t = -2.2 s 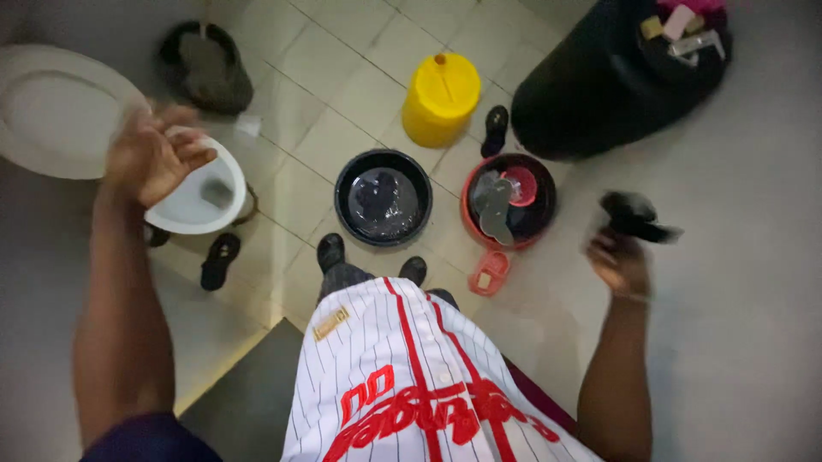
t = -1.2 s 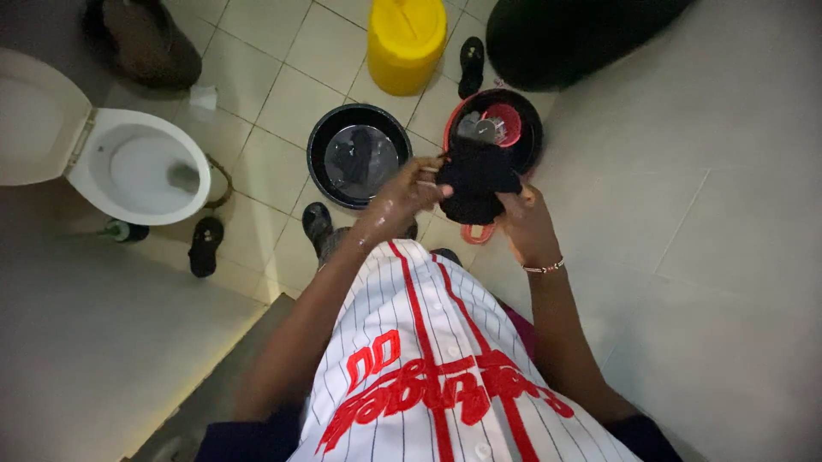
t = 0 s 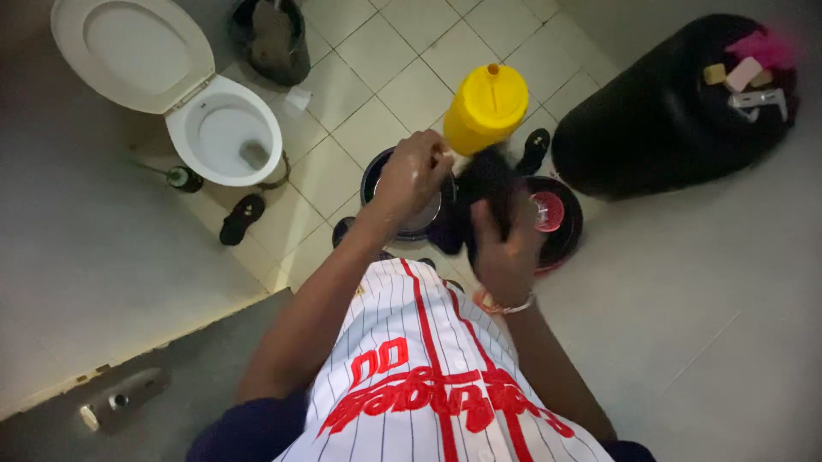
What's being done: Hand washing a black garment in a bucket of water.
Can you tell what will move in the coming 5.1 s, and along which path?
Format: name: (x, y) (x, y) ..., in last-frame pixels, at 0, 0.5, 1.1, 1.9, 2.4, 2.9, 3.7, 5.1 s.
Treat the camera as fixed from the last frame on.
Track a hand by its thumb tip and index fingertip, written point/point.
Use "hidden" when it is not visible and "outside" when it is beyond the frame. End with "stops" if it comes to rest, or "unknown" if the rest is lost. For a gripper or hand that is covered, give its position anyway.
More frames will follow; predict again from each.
black cloth garment: (475, 193) (412, 181) (449, 120) (562, 117) (520, 137) (460, 98) (490, 166) (501, 154)
left hand: (455, 160)/(448, 150) (469, 185)/(467, 148) (482, 178)/(506, 191) (521, 213)/(532, 153) (490, 176)/(500, 141) (460, 124)/(471, 109) (472, 173)/(470, 179) (503, 189)/(510, 121)
right hand: (481, 215)/(507, 188) (429, 187)/(427, 161) (471, 158)/(479, 132) (557, 112)/(565, 87) (543, 143)/(533, 119) (451, 221)/(451, 198) (570, 178)/(529, 154) (452, 207)/(479, 164)

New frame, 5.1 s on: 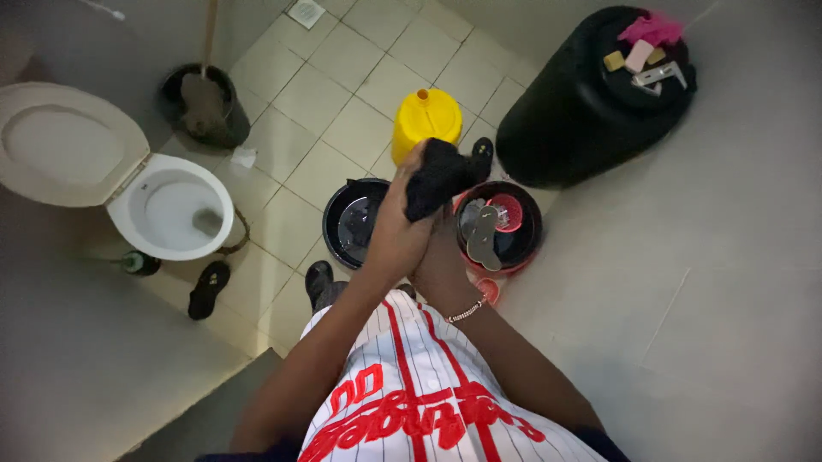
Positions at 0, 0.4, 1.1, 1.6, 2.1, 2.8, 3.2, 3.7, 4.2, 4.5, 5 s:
black cloth garment: (437, 178) (433, 198) (451, 189) (427, 193) (398, 186) (401, 198) (395, 210) (512, 174) (441, 193) (462, 179) (420, 140)
left hand: (442, 212)/(432, 150) (430, 215)/(410, 163) (437, 240)/(443, 211) (422, 217)/(420, 197) (406, 196)/(397, 183) (386, 200)/(385, 174) (347, 217)/(356, 200) (341, 215)/(347, 211) (428, 199)/(422, 149) (373, 185)/(380, 169) (370, 190)/(381, 182)
right hand: (405, 234)/(421, 190) (420, 218)/(424, 176) (431, 231)/(436, 166) (506, 195)/(446, 136) (515, 196)/(494, 134) (420, 244)/(413, 229) (527, 172)/(518, 176) (599, 169)/(583, 157) (475, 188)/(473, 179) (521, 181)/(534, 162) (452, 156)/(441, 96)

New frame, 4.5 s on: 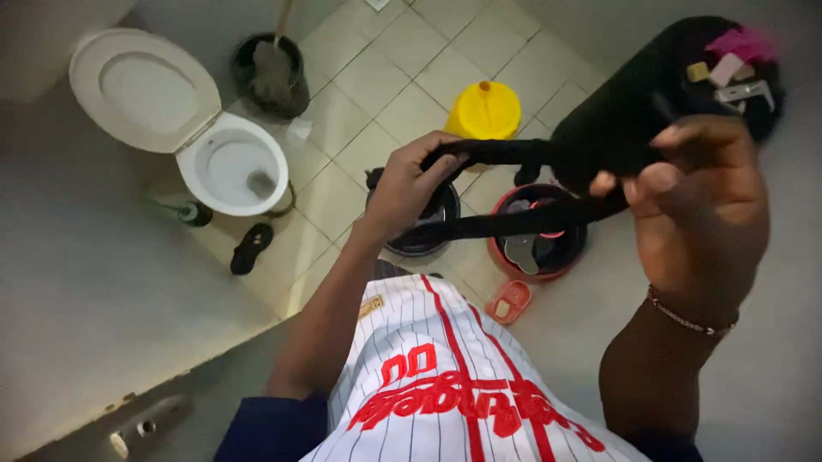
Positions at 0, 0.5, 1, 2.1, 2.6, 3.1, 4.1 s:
black cloth garment: (565, 164) (539, 116) (580, 124) (487, 129) (535, 131) (494, 152) (477, 202)
left hand: (457, 161)/(466, 146) (450, 166)/(461, 160) (453, 185)/(473, 164) (513, 114)/(513, 30) (555, 134)/(580, 104) (499, 95)/(496, 76) (454, 168)/(472, 186)
right hand: (650, 170)/(665, 153) (645, 122)/(635, 60) outside/(742, 75) (533, 235)/(525, 226) (584, 176)/(600, 97) (477, 194)/(462, 189) (479, 168)/(482, 162)

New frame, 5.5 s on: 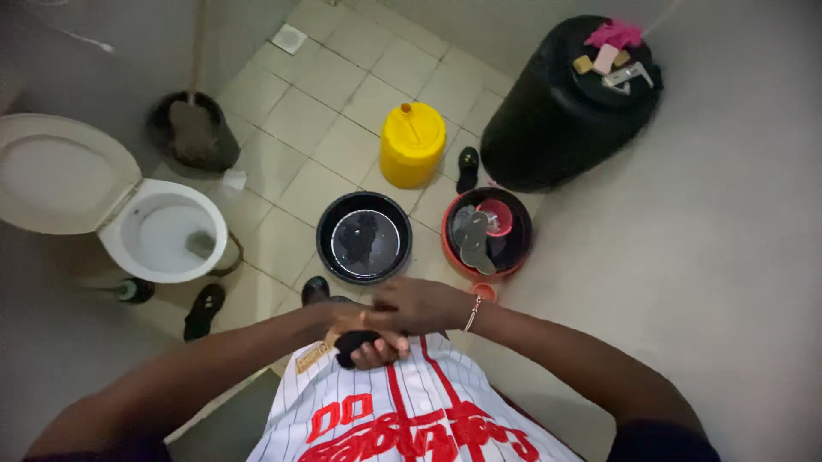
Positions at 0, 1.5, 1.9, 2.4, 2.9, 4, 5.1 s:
black cloth garment: (357, 344) (376, 276) (382, 310) (433, 184) (431, 171) (384, 226) (430, 280)
left hand: (399, 341)/(401, 355) (394, 263)/(384, 284) (408, 305)/(386, 312) (419, 219)/(402, 219) (409, 171)/(410, 153) (370, 236)/(386, 211) (403, 269)/(447, 234)
right hand: (387, 327)/(363, 314) (393, 288)/(397, 257) (397, 291)/(389, 277) (428, 204)/(430, 194) (410, 187)/(421, 191) (393, 225)/(391, 235) (389, 272)/(435, 284)

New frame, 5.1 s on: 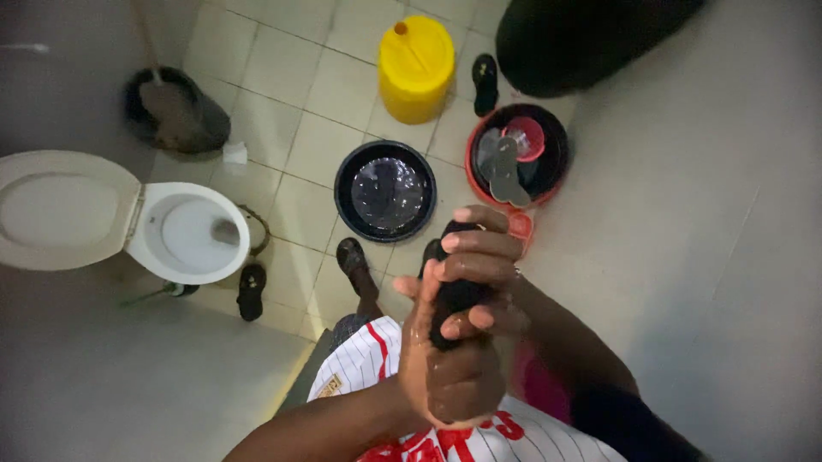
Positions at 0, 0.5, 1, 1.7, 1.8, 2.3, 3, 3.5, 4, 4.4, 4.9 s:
black cloth garment: (455, 290) (501, 347) (443, 206) (411, 162) (410, 167) (351, 215) (330, 218) (582, 267) (605, 359) (564, 301) (542, 295)
left hand: (422, 266)/(469, 218) (485, 358)/(509, 383) (451, 229)/(423, 235) (397, 155)/(392, 144) (404, 152)/(398, 145) (373, 212)/(363, 198) (350, 218)/(340, 200) (240, 167)/(256, 179) (267, 137)/(288, 152) (417, 224)/(418, 223) (536, 269)/(532, 249)
right hand: (401, 287)/(455, 323) (450, 303)/(458, 304) (439, 202)/(427, 183) (400, 183)/(408, 193) (394, 189)/(417, 196) (344, 224)/(353, 240) (361, 217)/(354, 237) (605, 282)/(567, 278) (618, 368)/(594, 345) (575, 306)/(549, 285) (593, 335)/(568, 314)

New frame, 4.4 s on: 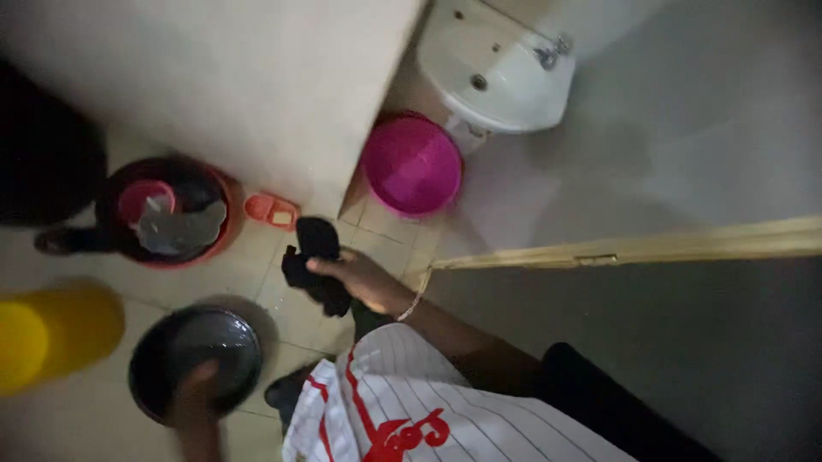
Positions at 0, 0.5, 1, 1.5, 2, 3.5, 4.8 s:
black cloth garment: (317, 264) (306, 287) (334, 223) (432, 132) (437, 20) outside outside
left hand: (244, 365)/(253, 352) (275, 291)/(262, 282) (324, 221)/(313, 209) (365, 151)/(352, 139) (384, 131)/(380, 122) (291, 186)/(283, 186) (281, 188)/(258, 166)
right hand: (316, 264)/(305, 270) (350, 249)/(338, 255) (346, 239)/(360, 192) (445, 145)/(446, 124) (456, 29)/(476, 14) (281, 15)/(282, 11) outside

